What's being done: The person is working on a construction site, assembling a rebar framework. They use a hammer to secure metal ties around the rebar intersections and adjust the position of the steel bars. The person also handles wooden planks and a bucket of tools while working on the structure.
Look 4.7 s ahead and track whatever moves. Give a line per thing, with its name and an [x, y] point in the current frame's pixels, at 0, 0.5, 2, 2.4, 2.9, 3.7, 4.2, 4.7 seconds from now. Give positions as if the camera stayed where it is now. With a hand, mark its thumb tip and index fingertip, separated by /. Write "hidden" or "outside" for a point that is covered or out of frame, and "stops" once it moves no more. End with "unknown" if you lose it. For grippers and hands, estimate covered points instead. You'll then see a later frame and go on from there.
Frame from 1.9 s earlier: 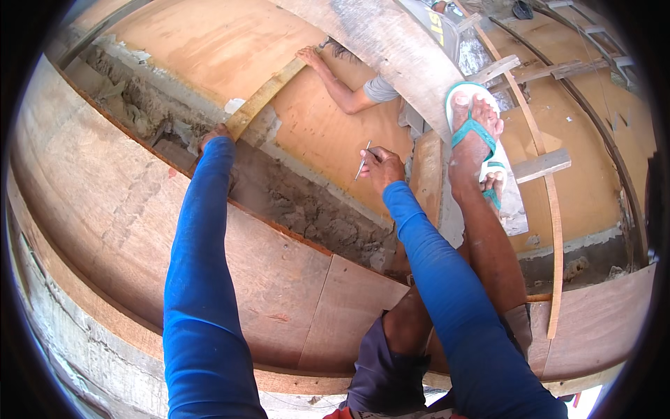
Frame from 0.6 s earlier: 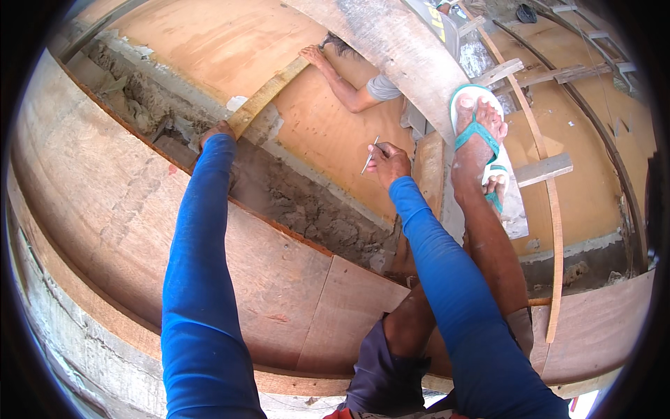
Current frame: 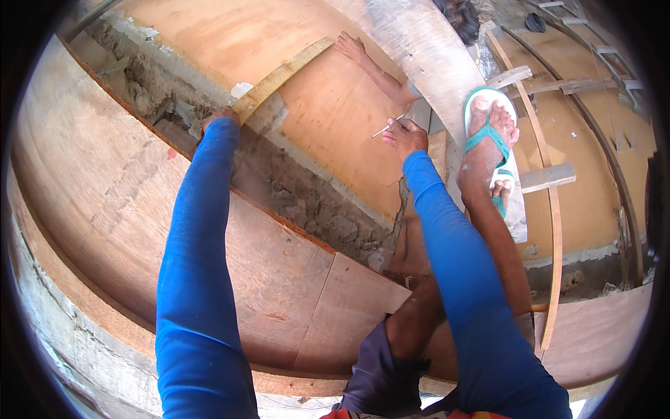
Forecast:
long steel nail: [387, 127] [393, 118] [412, 112] [421, 128] hidden hidden hidden hidden
left hand: [228, 113]/[224, 114] [229, 113]/[224, 114] [257, 124]/[252, 106] [336, 131]/[321, 115] [244, 378]/[189, 384] [265, 344]/[233, 327] [273, 337]/[232, 323] [325, 378]/[287, 367]
right hand: [389, 118]/[388, 122] [398, 111]/[400, 112] [413, 103]/[422, 99] [414, 124]/[416, 122] [571, 168]/[566, 164] [584, 361]/[587, 337] unknown

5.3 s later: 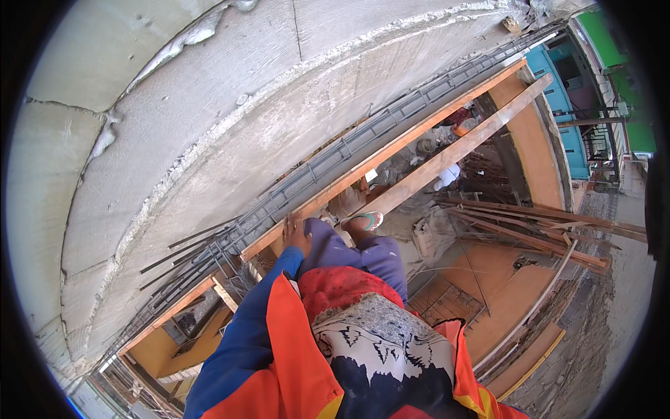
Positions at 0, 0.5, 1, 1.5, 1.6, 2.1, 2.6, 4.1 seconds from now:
left hand: [310, 233]/[300, 213] [309, 240]/[299, 219] [308, 241]/[300, 227] [298, 266]/[293, 261] [299, 267]/[294, 262] [291, 278]/[285, 271] [255, 348]/[256, 345] [238, 327]/[239, 326]
right hand: [409, 321]/[407, 323] [417, 307]/[417, 309] [420, 281]/[420, 282] [420, 262]/[421, 263] [420, 259]/[421, 259] [416, 229]/[417, 230] [400, 214]/[400, 214] [338, 118]/[335, 121]

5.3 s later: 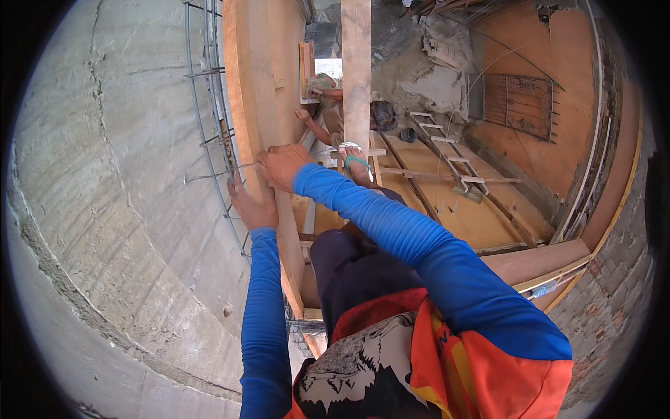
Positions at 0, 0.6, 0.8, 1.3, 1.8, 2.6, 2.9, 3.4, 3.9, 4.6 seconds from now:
claw hammer with wooden handle: hidden hidden hidden [357, 155] [354, 154] [389, 193] [408, 307] [431, 334] [398, 367] hidden
metal tie wire: [232, 170] [236, 165] [242, 157] [244, 170] stops
left hand: [270, 184]/[235, 172] [265, 175]/[229, 167] [263, 169]/[224, 159] [261, 176]/[230, 167] [254, 178]/[223, 172] [258, 169]/[228, 164] [254, 160]/[225, 155] [238, 143]/[209, 144] [236, 132]/[206, 134] [253, 159]/[223, 155]
right hand: [259, 168]/[266, 163] [267, 156]/[280, 149] [276, 143]/[286, 137] [355, 143]/[372, 132] [362, 151]/[369, 148] [409, 182]/[412, 170] [414, 292]/[408, 281] [458, 310]/[449, 303] [401, 356]/[394, 361] [394, 344]/[393, 348]

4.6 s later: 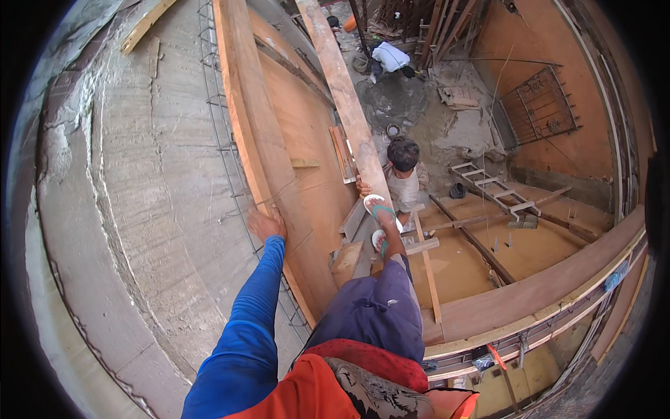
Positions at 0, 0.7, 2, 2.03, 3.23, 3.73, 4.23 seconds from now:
metal tie wire: [253, 206] [267, 205] [267, 206] [267, 206] [263, 212] [262, 211] [258, 209]
left hand: [273, 205]/[250, 202] [279, 206]/[252, 211] [279, 212]/[255, 204] [279, 212]/[255, 203] [268, 216]/[259, 206] [264, 217]/[259, 207] [264, 216]/[259, 212]
right hand: [444, 388]/[443, 393] [288, 198]/[295, 189] [306, 194]/[301, 192] [306, 194]/[300, 192] [292, 219]/[292, 215] [279, 195]/[291, 198] [281, 213]/[293, 218]

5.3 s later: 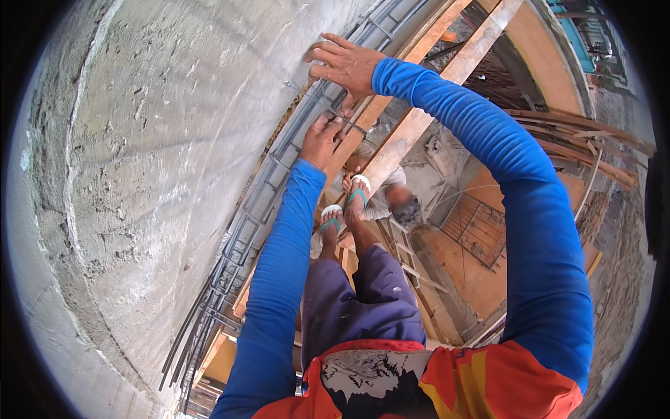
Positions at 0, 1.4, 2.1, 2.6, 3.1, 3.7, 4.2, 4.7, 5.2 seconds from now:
metal tie wire: [340, 117] [341, 122] [335, 100] [337, 97] [330, 106] [324, 102] [326, 104] [334, 107] [334, 107]
left hand: [340, 120]/[345, 116] [333, 129]/[334, 124] [304, 232]/[289, 213] [309, 241]/[281, 221] [310, 240]/[282, 221] [311, 244]/[281, 221] [311, 245]/[282, 220] [290, 257]/[271, 236] [276, 312]/[268, 301]
right hand: [346, 103]/[311, 70] [347, 132]/[348, 110] [334, 106]/[344, 95] [342, 106]/[354, 90] [329, 119]/[339, 99] [337, 139]/[323, 103] [331, 123]/[332, 101] [313, 101]/[335, 78] [282, 219]/[292, 192]

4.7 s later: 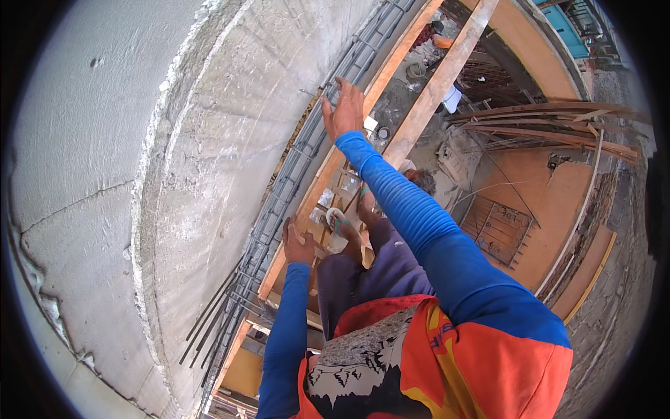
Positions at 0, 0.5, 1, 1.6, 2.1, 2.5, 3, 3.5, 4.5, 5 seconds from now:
left hand: [309, 233]/[294, 215] [297, 288]/[289, 278] [285, 262]/[281, 251] [315, 198]/[290, 167] [309, 193]/[284, 162] [308, 192]/[286, 159] [306, 192]/[284, 159] [301, 179]/[276, 148] [298, 188]/[289, 162] [261, 161]/[261, 143]
right hand: [323, 101]/[338, 83] [303, 194]/[311, 174] [440, 268]/[445, 262] [404, 310]/[402, 308] [384, 316]/[382, 315] [363, 324]/[362, 320] [359, 326]/[358, 323] [344, 328]/[343, 325] [363, 325]/[363, 319] [356, 326]/[357, 320]

